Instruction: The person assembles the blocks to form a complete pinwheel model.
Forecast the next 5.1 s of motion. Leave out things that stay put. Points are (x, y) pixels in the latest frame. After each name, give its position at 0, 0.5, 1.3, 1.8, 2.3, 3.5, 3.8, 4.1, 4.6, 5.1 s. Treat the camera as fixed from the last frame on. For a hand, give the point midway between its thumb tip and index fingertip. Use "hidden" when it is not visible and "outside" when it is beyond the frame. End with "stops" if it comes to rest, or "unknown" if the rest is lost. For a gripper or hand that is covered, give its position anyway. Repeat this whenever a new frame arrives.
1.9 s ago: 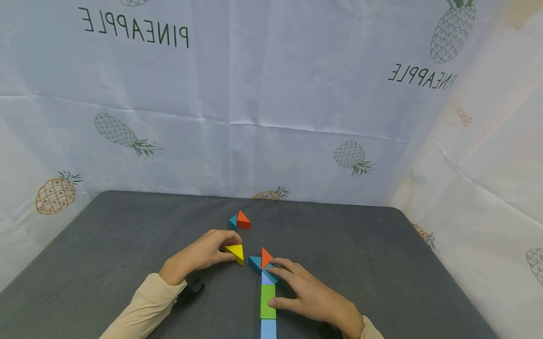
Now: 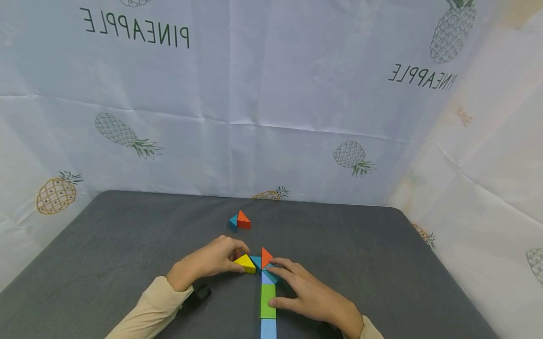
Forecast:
left hand: (246, 266) (249, 269) (249, 271) (247, 261) (241, 246) (234, 225) (235, 225) (235, 224) (230, 227) (231, 229)

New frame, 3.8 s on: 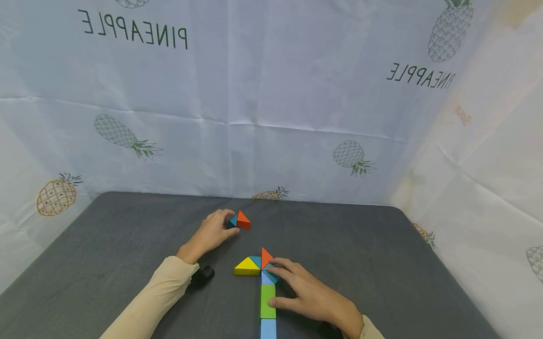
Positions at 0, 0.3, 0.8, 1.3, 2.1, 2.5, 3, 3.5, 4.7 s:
teal triangular block: (233, 221) (233, 221) (232, 224) (230, 227) (230, 232) (228, 235) (230, 242) (232, 245) (243, 258)
left hand: (235, 225) (234, 224) (230, 227) (230, 229) (231, 235) (230, 238) (231, 244) (233, 248) (244, 263)

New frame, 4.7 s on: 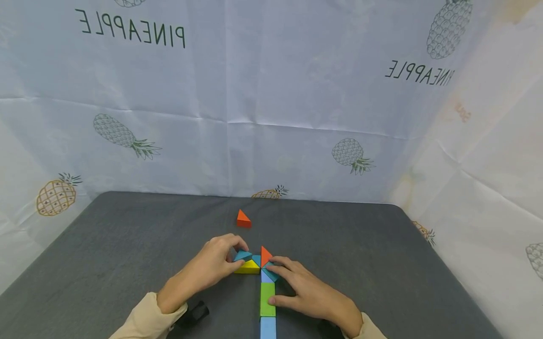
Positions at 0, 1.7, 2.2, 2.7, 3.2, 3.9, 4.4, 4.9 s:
teal triangular block: (243, 256) (247, 292) (246, 292) (248, 283) (250, 277) stops
left hand: (244, 262) (248, 303) (242, 300) (245, 291) (248, 285) (250, 283) (250, 281) (250, 270)

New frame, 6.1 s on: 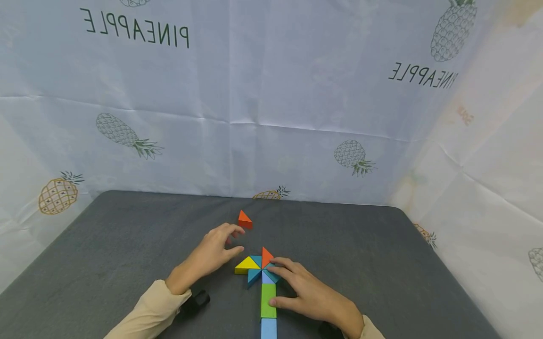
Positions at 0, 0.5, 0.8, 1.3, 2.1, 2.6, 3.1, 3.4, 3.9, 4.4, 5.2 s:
orange triangular block: (244, 219) (244, 219) (244, 219) (245, 221) (245, 221) (243, 220) (244, 221) (244, 221) (246, 224) (247, 227) (247, 236)
left hand: (242, 245) (242, 233) (243, 228) (247, 225) (250, 225) (248, 226) (247, 225) (247, 226) (248, 229) (249, 234) (248, 243)

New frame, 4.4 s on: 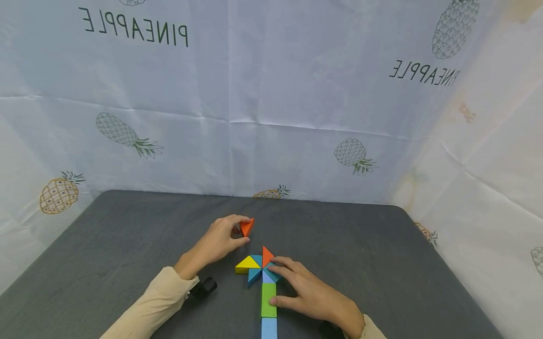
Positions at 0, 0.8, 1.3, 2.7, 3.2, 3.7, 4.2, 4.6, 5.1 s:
orange triangular block: (247, 227) (246, 235) (246, 243) (252, 261) (251, 267) (251, 279) (251, 286) (251, 293) (252, 298)
left hand: (249, 233) (248, 242) (248, 250) (255, 269) (255, 274) (255, 288) (257, 295) (258, 302) (258, 310)

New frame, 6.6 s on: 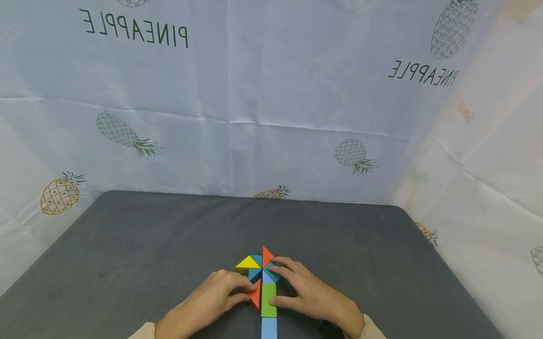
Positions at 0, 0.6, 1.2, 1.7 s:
left hand: (253, 302) (255, 293) (255, 289) unknown

